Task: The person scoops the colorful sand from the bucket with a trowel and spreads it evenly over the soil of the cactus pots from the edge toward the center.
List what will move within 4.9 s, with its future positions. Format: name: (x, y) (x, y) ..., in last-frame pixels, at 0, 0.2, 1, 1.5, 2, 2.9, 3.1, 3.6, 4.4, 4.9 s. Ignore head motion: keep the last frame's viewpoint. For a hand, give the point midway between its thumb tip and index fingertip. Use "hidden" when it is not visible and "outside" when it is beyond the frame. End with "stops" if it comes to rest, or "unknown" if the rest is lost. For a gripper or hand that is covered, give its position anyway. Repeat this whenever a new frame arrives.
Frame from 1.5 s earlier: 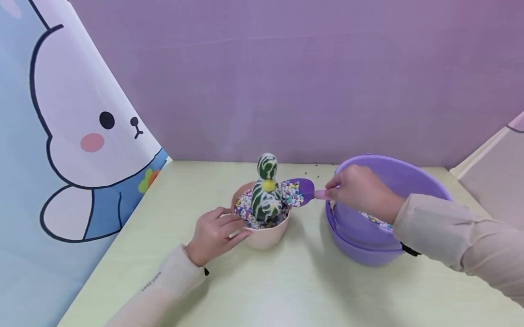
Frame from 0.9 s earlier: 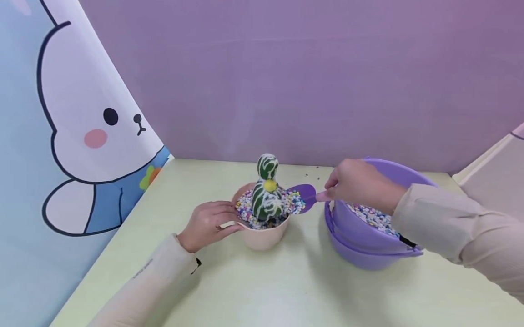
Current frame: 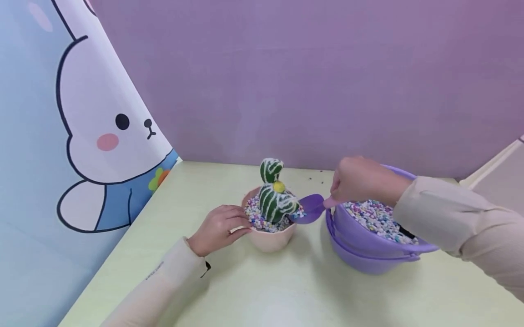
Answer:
purple trowel with pink handle: (316, 206) (316, 207) (330, 201) (385, 185) (409, 179) (416, 196) (412, 197) (396, 199) (395, 216) (400, 212)
left hand: (251, 228) (248, 225) (262, 233) (284, 238) (337, 206) (354, 205) stops
right hand: (325, 204) (329, 207) (349, 198) (425, 182) (455, 190) (438, 207) (434, 207) (417, 207) (416, 224) (421, 221)

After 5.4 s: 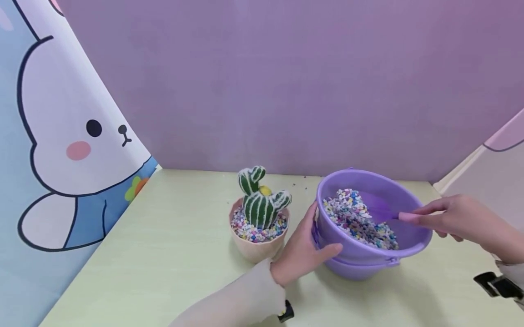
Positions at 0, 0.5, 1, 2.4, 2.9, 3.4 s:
purple trowel with pink handle: (382, 211) (384, 209) (363, 213) (307, 233) (301, 233) hidden
left hand: (328, 219) (269, 251) (224, 240) (234, 235) (235, 237) unknown
right hand: (407, 218) (412, 216) (388, 218) (323, 236) (317, 236) unknown

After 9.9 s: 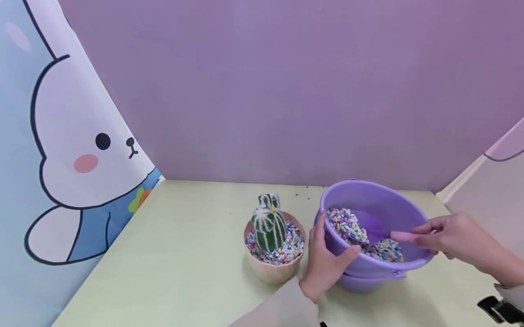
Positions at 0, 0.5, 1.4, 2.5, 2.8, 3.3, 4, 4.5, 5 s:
purple trowel with pink handle: (376, 230) (380, 221) (379, 225) (355, 237) (336, 241) (318, 249) (308, 240) (308, 239) (307, 232)
cactus in peach pot: (273, 245) (273, 245) (273, 245) (273, 245) (273, 245) (264, 246) stops
left hand: (339, 227) (335, 230) (275, 286) (248, 247) (245, 247) (241, 254) (236, 241) (237, 251) (235, 242)
right hand: (404, 238) (418, 232) (418, 237) (395, 252) (373, 255) (352, 260) (334, 249) (335, 245) (329, 238)

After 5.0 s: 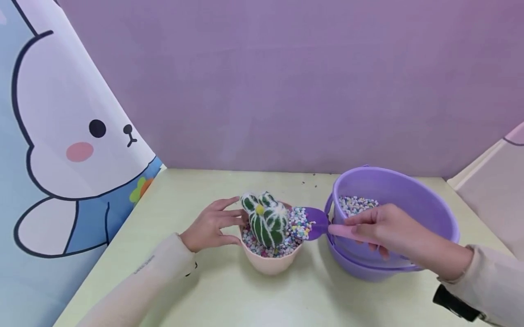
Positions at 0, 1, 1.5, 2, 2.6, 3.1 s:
purple trowel with pink handle: (319, 224) (326, 230) (329, 228) (332, 233) (333, 245) (335, 248)
cactus in peach pot: (270, 238) (274, 244) (278, 244) (277, 244) (275, 250) (277, 248)
left hand: (242, 235) (244, 241) (252, 250) (247, 243) (246, 255) (250, 257)
right hand: (344, 230) (341, 233) (343, 233) (346, 236) (348, 246) (349, 250)

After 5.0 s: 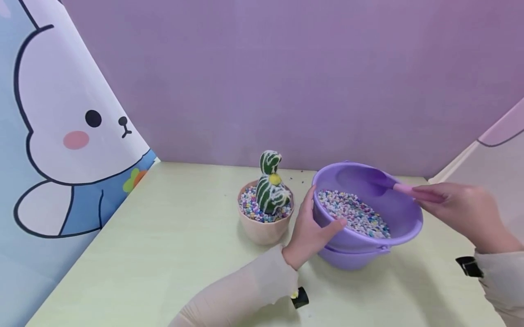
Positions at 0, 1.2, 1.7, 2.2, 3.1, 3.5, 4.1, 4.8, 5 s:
purple trowel with pink handle: (382, 183) (367, 193) (366, 205) (370, 206) (376, 206) (380, 203) (375, 195) (350, 185) (338, 187)
right hand: (407, 193) (388, 200) (381, 208) (388, 208) (397, 208) (403, 208) (400, 201) (374, 192) (361, 194)

